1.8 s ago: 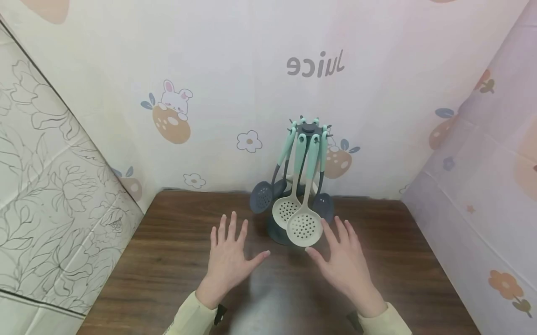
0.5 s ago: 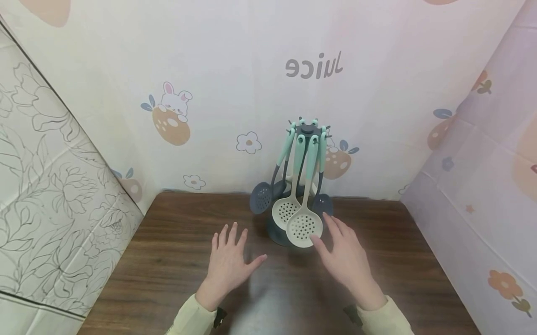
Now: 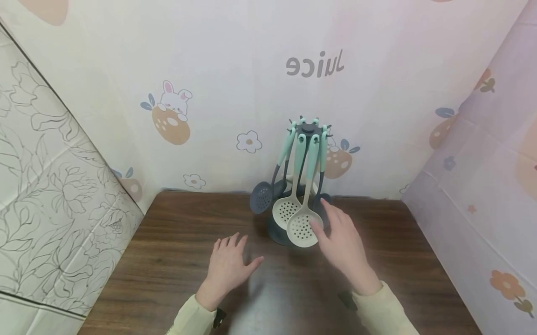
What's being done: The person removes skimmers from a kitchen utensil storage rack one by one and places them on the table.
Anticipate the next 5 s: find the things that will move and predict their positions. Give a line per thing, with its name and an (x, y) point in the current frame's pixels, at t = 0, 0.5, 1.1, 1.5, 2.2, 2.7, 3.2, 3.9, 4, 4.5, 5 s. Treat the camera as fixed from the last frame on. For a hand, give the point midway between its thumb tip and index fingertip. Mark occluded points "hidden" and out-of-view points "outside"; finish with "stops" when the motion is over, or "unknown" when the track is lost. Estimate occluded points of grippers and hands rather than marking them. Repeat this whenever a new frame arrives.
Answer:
cream skimmer with mint handle: (306, 203) (306, 203) (306, 204) (306, 204) (305, 203) (306, 205) (309, 209) (332, 237) (336, 241) (343, 260) (341, 264)
left hand: (261, 249) (257, 253) (255, 254) (253, 254) (232, 262) (234, 259) (241, 256) (249, 255) stops
right hand: (326, 210) (318, 194) (313, 182) (312, 183) (312, 183) (313, 184) (316, 188) (341, 212) (343, 214) (354, 226) (350, 232)

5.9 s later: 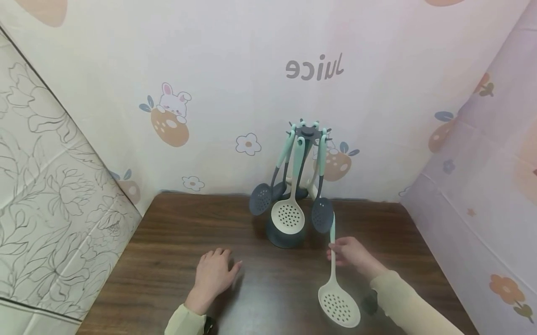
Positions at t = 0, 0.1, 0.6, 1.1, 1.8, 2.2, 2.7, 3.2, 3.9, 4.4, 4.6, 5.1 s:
dark gray skimmer with mint handle: (321, 187) (321, 187) (321, 187) (321, 187) (321, 187) (321, 187) (321, 187) (323, 195) (316, 196) (314, 196) (314, 196) (304, 196)
left hand: (243, 260) (243, 260) (244, 261) (244, 261) (279, 243) (314, 221) (314, 206) (309, 194) (305, 185) stops
right hand: (339, 250) (336, 253) (330, 258) (330, 259) stops

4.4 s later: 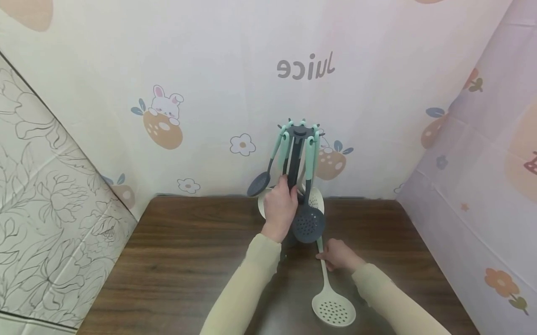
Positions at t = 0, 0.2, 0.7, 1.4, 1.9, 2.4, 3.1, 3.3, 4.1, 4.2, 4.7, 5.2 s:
dark gray skimmer with mint handle: (307, 195) (307, 196) (298, 196) (287, 197) (283, 196) (283, 196) (283, 199) (283, 199) stops
gray utensil rack with hanging utensils: (291, 185) (291, 186) (288, 184) (280, 184) stops
left hand: (300, 183) (299, 183) (297, 183) (289, 183) stops
right hand: (330, 261) (329, 261) (330, 261) (330, 261) (331, 261) (321, 219) (292, 192) (288, 190) stops

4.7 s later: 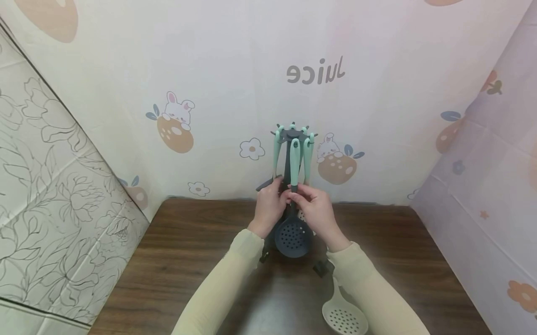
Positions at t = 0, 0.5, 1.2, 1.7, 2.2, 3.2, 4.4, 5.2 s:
dark gray skimmer with mint handle: (293, 206) (294, 207) (297, 209) (299, 213) (303, 216) (319, 226) (339, 236) (353, 247)
right hand: (297, 192) (297, 193) (301, 196) (303, 199) (306, 202) (320, 207) (340, 214) (353, 228)

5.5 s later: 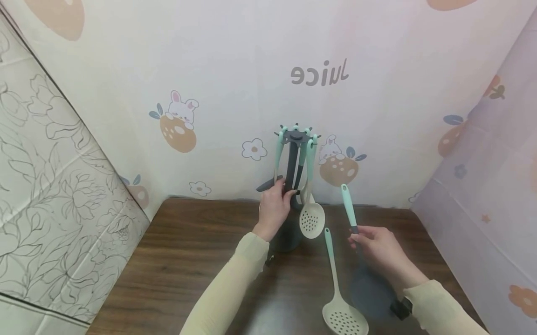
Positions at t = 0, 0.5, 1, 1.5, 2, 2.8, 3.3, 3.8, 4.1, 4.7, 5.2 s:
dark gray skimmer with mint handle: (360, 258) (368, 269) (372, 275) (376, 279) (374, 283) (373, 287) stops
right hand: (360, 236) (367, 244) (371, 251) (376, 257) (375, 262) (373, 268) stops

